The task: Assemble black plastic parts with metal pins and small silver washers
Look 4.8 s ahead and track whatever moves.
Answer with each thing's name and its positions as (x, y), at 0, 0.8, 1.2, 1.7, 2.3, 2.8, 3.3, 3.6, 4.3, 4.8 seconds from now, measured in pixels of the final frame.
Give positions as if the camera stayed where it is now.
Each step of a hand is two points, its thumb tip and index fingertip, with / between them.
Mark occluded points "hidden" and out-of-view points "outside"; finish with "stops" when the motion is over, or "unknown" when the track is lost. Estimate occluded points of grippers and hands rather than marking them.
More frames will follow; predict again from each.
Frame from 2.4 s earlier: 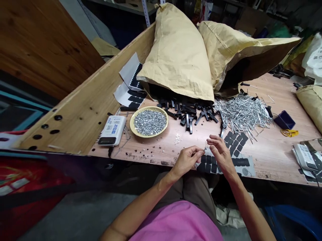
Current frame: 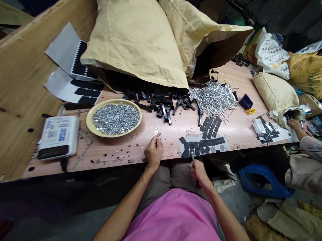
black plastic part with metal pin: (195, 171) (201, 172) (201, 173) hidden hidden hidden hidden hidden hidden hidden
bunch of black plastic parts: hidden hidden hidden hidden (198, 114) (189, 117) (195, 126) (180, 116) (176, 114) (177, 110)
left hand: (158, 139)/(160, 134) (158, 140)/(159, 134) (158, 140)/(159, 134) (192, 126)/(198, 124) (201, 115)/(201, 113) (190, 111)/(187, 113) (190, 123)/(194, 116) (188, 115)/(187, 117) (184, 109)/(182, 107) (184, 108)/(183, 105)
right hand: (192, 159)/(193, 164) (199, 159)/(199, 161) (192, 162)/(193, 165) (213, 163)/(211, 163) (210, 113)/(207, 116) (201, 109)/(199, 112) (196, 116)/(193, 120) (196, 101)/(192, 100) (192, 105)/(190, 104) (190, 94)/(191, 96)

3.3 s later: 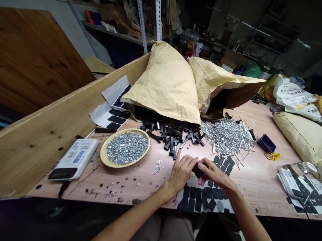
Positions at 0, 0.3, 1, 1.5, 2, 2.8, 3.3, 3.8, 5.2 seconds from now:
bunch of black plastic parts: (198, 170) (183, 154) (180, 152) (182, 148) (188, 151) (187, 154) (198, 161) (190, 156) (191, 161)
left hand: (193, 165)/(198, 157) (192, 156)/(191, 157) (189, 148)/(188, 145) (189, 147)/(189, 143) (198, 155)/(196, 153) (198, 160)/(196, 158) (200, 167)/(197, 163) (199, 165)/(194, 158) (198, 162)/(194, 155)
right hand: (200, 159)/(197, 162) (205, 138)/(200, 136) (199, 143)/(198, 140) (198, 131)/(200, 132) (195, 161)/(192, 154) (229, 158)/(226, 159) (221, 163)/(215, 161) (215, 151)/(215, 155) (214, 155)/(214, 157)

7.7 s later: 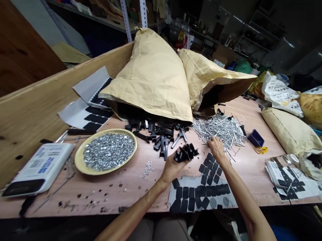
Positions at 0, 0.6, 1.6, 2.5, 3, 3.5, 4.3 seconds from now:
bunch of black plastic parts: (186, 153) (192, 155) (196, 156) (200, 150) (204, 158) (204, 148) (184, 143)
left hand: (193, 160)/(190, 154) (192, 159)/(193, 154) (202, 167)/(201, 158) (201, 145)/(199, 144) (206, 152)/(205, 142) (201, 148)/(201, 145) (182, 140)/(182, 143)
right hand: (210, 142)/(208, 144) (205, 149)/(201, 149) (212, 158)/(220, 137) (196, 150)/(194, 145) (196, 151)/(195, 144) (200, 148)/(199, 140) (184, 146)/(187, 141)

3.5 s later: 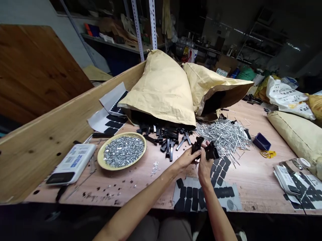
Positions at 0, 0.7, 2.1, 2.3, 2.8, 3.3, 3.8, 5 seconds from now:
bunch of black plastic parts: (205, 149) (188, 144) stops
black plastic part with metal pin: hidden hidden (133, 214) (140, 205) (149, 200) (153, 195) (153, 196) (161, 197)
left hand: (203, 148)/(203, 146) (185, 142)/(186, 145) (149, 181)/(156, 181) (154, 180)/(161, 178) (161, 180)/(167, 175) (162, 183)/(169, 175) (163, 189)/(170, 181) (167, 190)/(175, 182)
right hand: (201, 148)/(201, 142) (188, 147)/(191, 144) (161, 168)/(158, 170) (160, 168)/(164, 166) (165, 172)/(170, 169) (168, 176)/(165, 174) (167, 181)/(165, 182) (172, 178)/(171, 180)

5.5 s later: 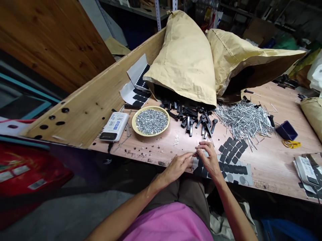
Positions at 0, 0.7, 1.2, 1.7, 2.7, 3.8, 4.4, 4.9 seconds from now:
black plastic part with metal pin: (186, 164) (189, 162) (189, 155) (189, 147) stops
black plastic part with metal pin: hidden hidden (210, 134) (206, 150) (165, 162) (179, 158) (182, 157) (184, 159)
left hand: (192, 158)/(198, 156) (196, 154)/(201, 153) (194, 146)/(197, 148) (199, 155)/(206, 144) (175, 144)/(179, 141) (188, 154)/(193, 152) (190, 152)/(194, 147) (191, 156)/(196, 154)
right hand: (198, 148)/(197, 151) (201, 145)/(199, 148) (212, 139)/(212, 138) (208, 150)/(204, 148) (181, 134)/(181, 134) (191, 148)/(189, 150) (194, 147)/(191, 147) (195, 151)/(192, 152)

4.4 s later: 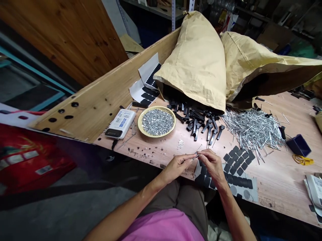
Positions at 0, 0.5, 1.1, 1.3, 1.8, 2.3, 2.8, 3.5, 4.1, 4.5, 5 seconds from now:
black plastic part with metal pin: (185, 165) (187, 167) (188, 168) (188, 169) (190, 167) (190, 169) (190, 169) (191, 169) (192, 170) (175, 157) (159, 158)
left hand: (194, 160)/(198, 155) (195, 165)/(200, 162) (197, 166)/(200, 163) (198, 168)/(202, 165) (201, 164)/(203, 159) (203, 167)/(205, 164) (202, 169)/(205, 165) (202, 167)/(206, 165) (204, 169)/(206, 169) (190, 148)/(191, 145) (169, 148)/(172, 142)
right hand: (199, 155)/(196, 154) (201, 160)/(197, 160) (202, 163)/(198, 162) (202, 164)/(199, 164) (205, 158)/(200, 157) (205, 163)/(202, 161) (206, 165)/(202, 164) (207, 163)/(202, 164) (213, 162)/(207, 174) (204, 152)/(204, 157) (186, 144)/(184, 144)

